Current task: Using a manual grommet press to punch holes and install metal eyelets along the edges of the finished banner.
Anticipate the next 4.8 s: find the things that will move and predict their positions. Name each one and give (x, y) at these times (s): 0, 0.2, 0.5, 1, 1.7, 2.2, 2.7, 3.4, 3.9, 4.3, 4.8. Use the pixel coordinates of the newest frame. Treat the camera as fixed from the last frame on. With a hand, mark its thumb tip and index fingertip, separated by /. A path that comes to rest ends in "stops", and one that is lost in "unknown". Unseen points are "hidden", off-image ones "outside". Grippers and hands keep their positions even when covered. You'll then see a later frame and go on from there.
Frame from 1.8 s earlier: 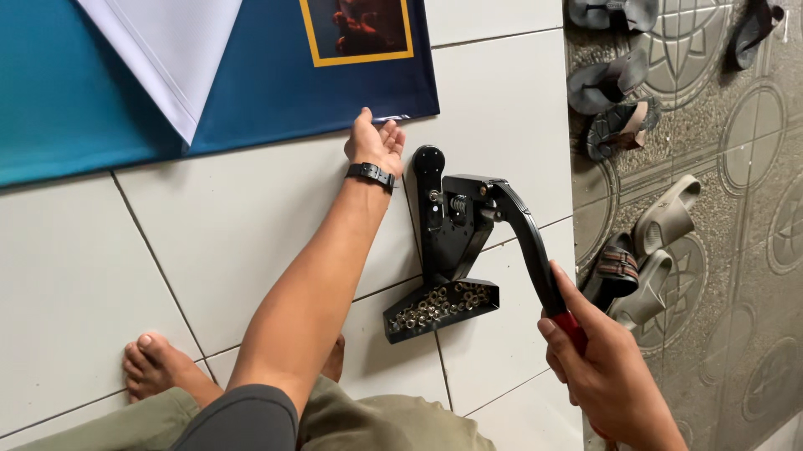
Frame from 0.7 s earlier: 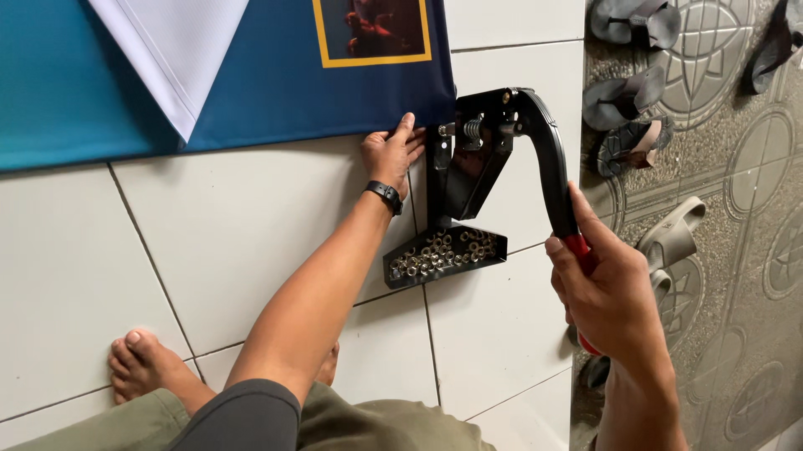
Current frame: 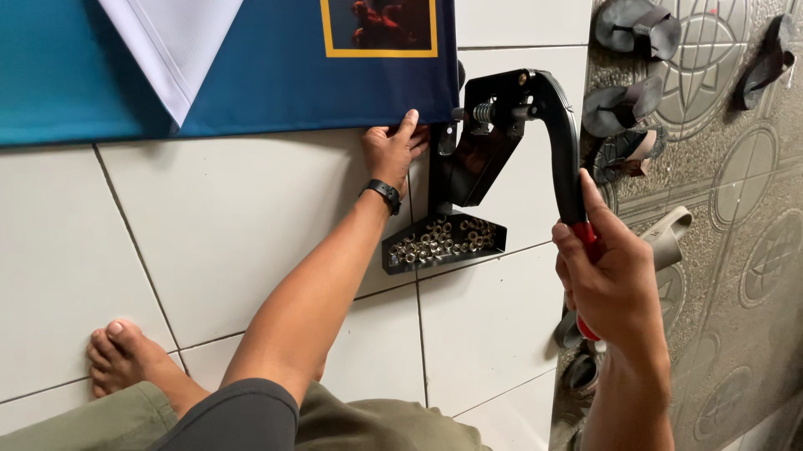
black grommet press with red handle: (479, 163) (474, 162) (469, 161) (467, 160) (468, 162) (477, 159) (505, 165) (504, 165) (501, 154) (498, 160) (504, 155)
blue-green banner with fire photo: (257, 69) (257, 75) (252, 80) (252, 78) (252, 80) (246, 53) stops
left hand: (417, 117)/(422, 133) (418, 117)/(420, 132) (418, 116)/(421, 130) (420, 115)/(420, 129) (419, 110)/(420, 127) (583, 65)/(518, 63) (585, 103)/(529, 74) (580, 92)/(521, 95) (569, 85)/(523, 99) (547, 84)/(524, 104) (591, 64)/(537, 85)
right hand: (561, 239)/(586, 176) (555, 237)/(580, 177) (548, 239)/(572, 186) (541, 238)/(559, 187) (517, 227)/(520, 221) (506, 221)/(512, 243) (497, 220)/(505, 247) (490, 215)/(493, 232) (485, 210)/(493, 226) (486, 205)/(493, 226) (494, 207)/(496, 227)

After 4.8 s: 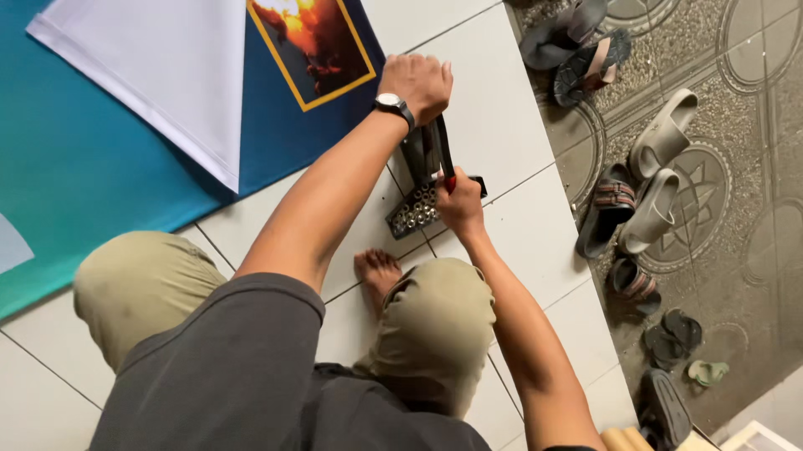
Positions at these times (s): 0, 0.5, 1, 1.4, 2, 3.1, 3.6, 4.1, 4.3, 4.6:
black grommet press with red handle: (427, 150) (408, 163) (404, 170) (404, 170) (404, 172) (434, 199) (421, 202) (415, 198) stops
blue-green banner with flag, ship photo and white back: (161, 60) (161, 60) (161, 60) (161, 60) (161, 60) (161, 60) (208, 93) (253, 88) (223, 143) (219, 151)
small metal eyelet: hidden hidden hidden (398, 149) (397, 123) hidden hidden hidden hidden hidden
left hand: (450, 75)/(428, 97) (422, 209)/(414, 213) (431, 225)/(431, 223) (402, 181)/(397, 158) (397, 124)/(400, 113) (148, 135)/(96, 162) (166, 107)/(113, 139) (264, 132)/(248, 103) (297, 144)/(307, 129) (375, 179)/(374, 180)
right hand: (439, 185)/(447, 198) (466, 193)/(471, 157) (475, 181)/(471, 143) (477, 183)/(474, 145) (476, 186)/(476, 146) (495, 252)/(508, 223) (476, 245)/(484, 218) (472, 239)/(477, 212) (468, 238)/(466, 226) (467, 236)/(468, 215)

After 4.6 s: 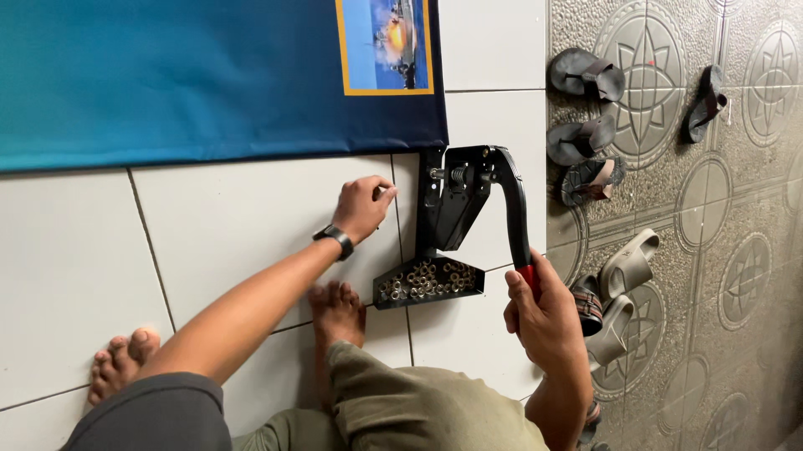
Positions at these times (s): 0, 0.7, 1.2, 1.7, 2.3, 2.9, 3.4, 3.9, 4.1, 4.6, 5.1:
black grommet press with red handle: (452, 217) (455, 213) (454, 195) (456, 182) (451, 175) (453, 175) (454, 172) (452, 172) (458, 173) (487, 178) (484, 174)
blue-green banner with flag, ship photo and white back: (226, 78) (237, 89) (234, 88) (244, 92) (246, 98) (243, 100) (245, 102) (246, 107) (204, 23) stops
left hand: (396, 188)/(392, 190) (425, 141)/(422, 152) (425, 144)/(424, 152) (423, 142)/(420, 157) (425, 146)/(413, 154) (426, 148)/(415, 161) (426, 146)/(415, 163) (429, 143)/(419, 154) (458, 113)/(445, 120) (544, 122)/(507, 106) (533, 121)/(500, 109)
right hand: (513, 278)/(511, 255) (521, 284)/(534, 248) (530, 265)/(542, 227) (539, 255)/(555, 217) (531, 238)/(538, 211) (519, 231)/(521, 211) (494, 227)/(486, 229) (489, 222)/(485, 240) (488, 219)/(488, 239) (485, 223)/(493, 240) (473, 218)/(478, 231)

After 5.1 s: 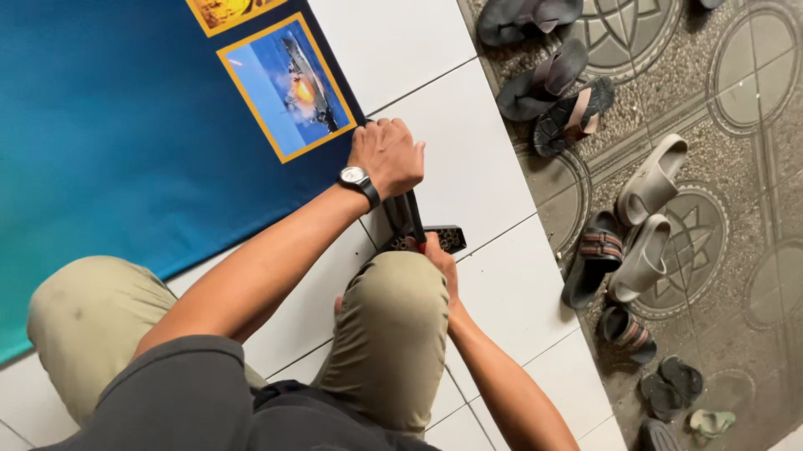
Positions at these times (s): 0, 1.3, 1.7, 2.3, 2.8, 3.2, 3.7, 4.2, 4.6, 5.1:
black grommet press with red handle: (404, 210) (393, 226) (383, 243) (380, 251) (383, 245) (382, 245) (372, 248) (371, 252) (376, 285) (272, 373)
blue-green banner with flag, ship photo and white back: (163, 132) (163, 132) (163, 132) (163, 132) (163, 132) (163, 132) (163, 132) (120, 221) outside outside
small metal eyelet: hidden hidden hidden hidden (371, 191) (374, 170) (374, 170) hidden hidden hidden
left hand: (426, 154)/(397, 148) (393, 227)/(379, 223) (409, 279)/(402, 287) (412, 282)/(406, 288) (369, 206)/(356, 174) (370, 172)/(373, 163) (375, 181)/(378, 167) (346, 186)/(338, 176) (207, 263)/(212, 277) (175, 402)/(180, 392)
right hand: (410, 248)/(421, 256) (417, 270)/(429, 241) (425, 273)/(443, 230) (428, 279)/(445, 242) (438, 270)/(453, 236) (439, 273)/(453, 238) (425, 282)/(442, 246) (431, 279)/(446, 242) (474, 305)/(463, 274) (338, 377)/(314, 346)

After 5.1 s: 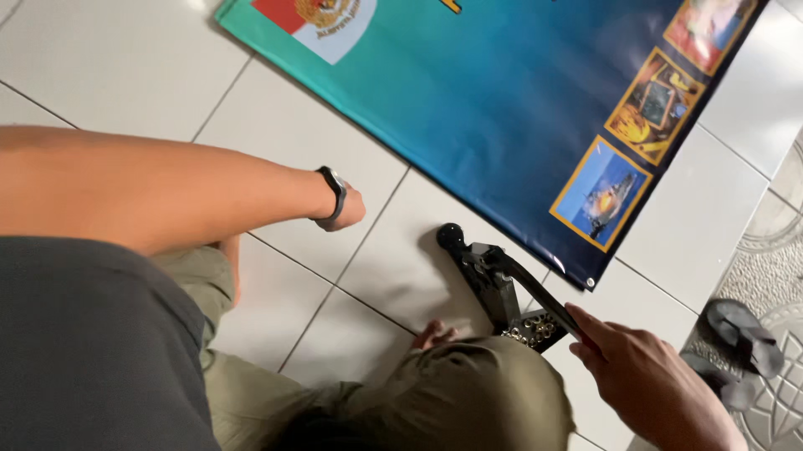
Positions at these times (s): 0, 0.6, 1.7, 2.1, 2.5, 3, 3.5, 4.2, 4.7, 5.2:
black grommet press with red handle: (499, 291) (307, 116) (130, 13) outside outside outside outside (185, 14) outside (174, 3)
blue-green banner with flag, ship photo and white back: (514, 88) outside outside outside outside outside outside outside outside outside
left hand: (339, 223)/(340, 222) (216, 32)/(222, 30) (224, 8)/(223, 13) (225, 18)/(226, 24) (226, 21)/(227, 23) (220, 21)/(226, 32) (224, 22)/(231, 30) (228, 23)/(233, 31) (222, 13)/(233, 16) (225, 16)/(235, 18)
right hand: (578, 349)/(567, 312) (358, 136)/(358, 114) outside outside outside outside outside (228, 17)/(241, 24) (203, 7)/(206, 17) (196, 19)/(216, 29)

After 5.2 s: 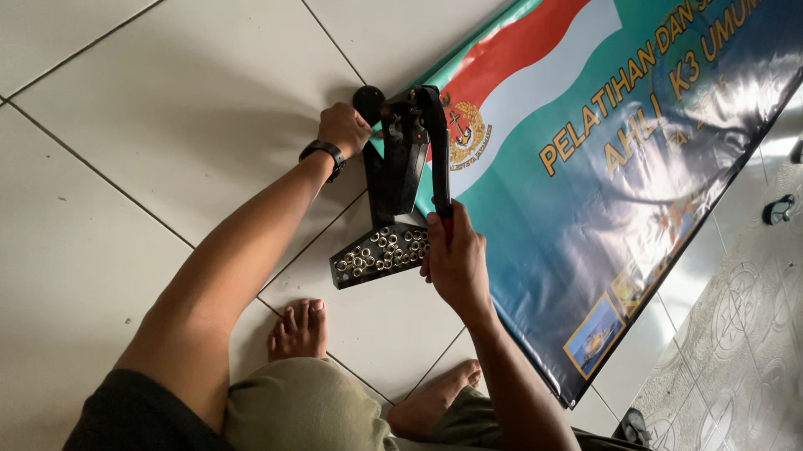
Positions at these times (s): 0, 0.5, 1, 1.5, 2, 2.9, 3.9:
black grommet press with red handle: (397, 179) (398, 176) (396, 178) (408, 177) (423, 184) (427, 180) (417, 196)
blue-green banner with flag, ship photo and white back: (602, 150) (608, 147) (625, 154) stops
left hand: (371, 130)/(379, 133) (374, 129)/(379, 130) (482, 77)/(416, 109) (485, 107)/(433, 94) (496, 91)/(446, 50) (486, 90)/(442, 67) (469, 57)/(431, 85)
right hand: (433, 223)/(431, 218) (429, 221)/(435, 239) (424, 224)/(438, 243) (413, 223)/(427, 244) (412, 228)/(425, 244) (400, 221)/(408, 232) (404, 234)/(412, 249)

